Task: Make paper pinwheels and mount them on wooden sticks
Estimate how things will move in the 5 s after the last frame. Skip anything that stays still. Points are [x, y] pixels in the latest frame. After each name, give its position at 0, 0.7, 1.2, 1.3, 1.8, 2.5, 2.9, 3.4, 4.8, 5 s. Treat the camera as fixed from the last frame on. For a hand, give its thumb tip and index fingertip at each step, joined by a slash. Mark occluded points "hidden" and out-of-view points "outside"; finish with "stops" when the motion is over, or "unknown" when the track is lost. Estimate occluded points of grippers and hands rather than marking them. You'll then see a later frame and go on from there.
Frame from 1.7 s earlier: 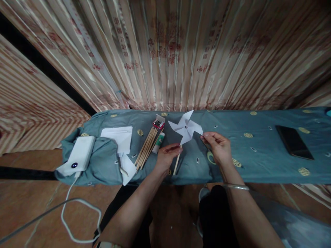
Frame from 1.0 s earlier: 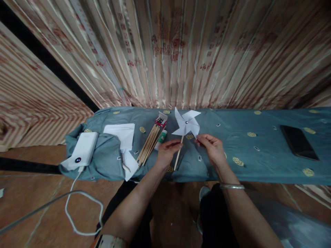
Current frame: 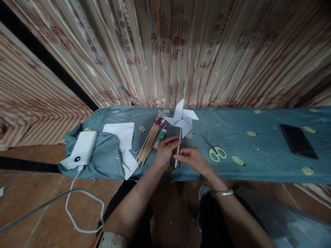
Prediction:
white paper pinwheel on wooden stick: [182, 122] [195, 127] [200, 133] [200, 133] [196, 129] [193, 126] [193, 126] [193, 126] [198, 131] [198, 132]
left hand: [183, 141]/[179, 138] [189, 150]/[187, 147] [192, 155]/[189, 152] [192, 154]/[188, 152] [190, 151]/[186, 148] [187, 149]/[185, 147] [188, 149]/[185, 146] [188, 149]/[185, 147] [190, 154]/[187, 151] [191, 154]/[188, 152]
right hand: [173, 157]/[177, 161] [212, 126]/[212, 130] [216, 127]/[216, 127] [215, 128]/[215, 129] [209, 131]/[210, 132] [202, 134]/[204, 135] [199, 136]/[201, 137] [198, 136]/[201, 139] [212, 128]/[211, 132] [210, 130]/[210, 132]

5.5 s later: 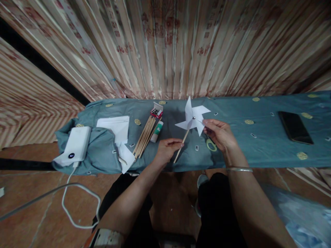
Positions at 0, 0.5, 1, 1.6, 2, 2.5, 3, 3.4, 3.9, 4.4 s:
white paper pinwheel on wooden stick: [193, 121] [191, 120] [190, 118] [188, 118] [193, 122] [194, 122] [191, 120] [190, 119] [189, 118] [187, 117]
left hand: [187, 144]/[183, 142] [185, 143]/[182, 141] [185, 143]/[182, 141] [183, 142]/[180, 139] [186, 145]/[183, 143] [186, 145]/[183, 143] [183, 143]/[181, 141] [183, 143]/[182, 141] [183, 143]/[181, 140] [181, 141]/[179, 139]
right hand: [202, 122]/[203, 123] [199, 124]/[201, 126] [196, 124]/[198, 126] [196, 124]/[195, 131] [213, 115]/[214, 120] [206, 119]/[208, 121] [202, 121]/[203, 126] [199, 122]/[201, 127] [196, 124]/[198, 128] [213, 115]/[209, 125]

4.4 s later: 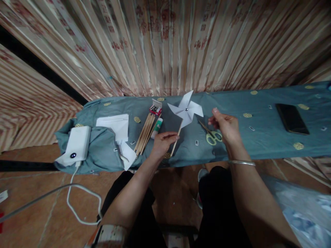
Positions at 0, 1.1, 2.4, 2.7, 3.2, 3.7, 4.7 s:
white paper pinwheel on wooden stick: [186, 112] [189, 115] [186, 112] [187, 112] [191, 116] [194, 119] [189, 115]
left hand: [181, 137]/[179, 135] [182, 138]/[181, 136] [181, 137]/[180, 135] [181, 136]/[180, 135] [184, 140]/[182, 138] [188, 142]/[184, 140] [184, 139]/[181, 137]
right hand: [212, 109]/[209, 120] [203, 116]/[202, 118] [190, 123]/[191, 129] [188, 125]/[187, 130] [216, 110]/[217, 113] [208, 114]/[209, 116] [201, 118]/[202, 120]

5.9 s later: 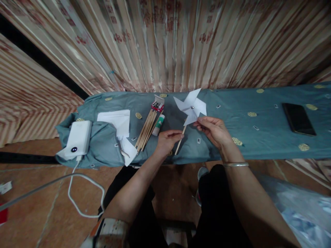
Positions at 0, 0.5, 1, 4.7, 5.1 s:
white paper pinwheel on wooden stick: [191, 110] [192, 111] [186, 105] [251, 96] [251, 96]
right hand: [196, 120]/[196, 122] [194, 120]/[194, 123] [187, 128]/[187, 133] [174, 143]/[174, 143] [174, 143]/[174, 142]

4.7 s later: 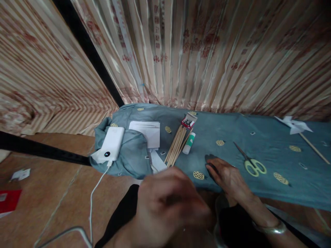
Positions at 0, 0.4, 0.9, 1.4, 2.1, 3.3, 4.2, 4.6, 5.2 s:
white square paper sheet: [148, 133] [148, 133] [151, 136] [178, 143] [223, 165] [217, 163] [221, 166] [223, 166] [226, 174]
right hand: [208, 165]/[206, 164] [207, 165]/[206, 164] [208, 167]/[205, 164] [217, 169]/[212, 162] [238, 181]/[232, 177] [228, 161]/[227, 163] [237, 177]/[234, 165] [250, 180]/[240, 170] [231, 174]/[232, 175]

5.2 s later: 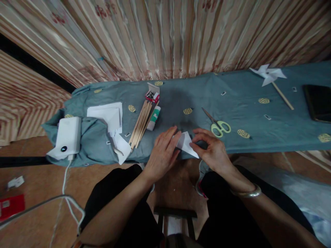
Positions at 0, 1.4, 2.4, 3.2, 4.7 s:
white square paper sheet: [187, 143] [191, 135] [182, 135] [181, 134] [185, 134]
left hand: [177, 150]/[182, 133] [181, 140]/[185, 140] [174, 142]/[175, 130] [184, 154]/[187, 139] [184, 155]/[185, 139]
right hand: [192, 142]/[193, 142] [204, 146]/[196, 141] [188, 133]/[188, 132] [187, 131]/[186, 129] [188, 139]/[188, 129]

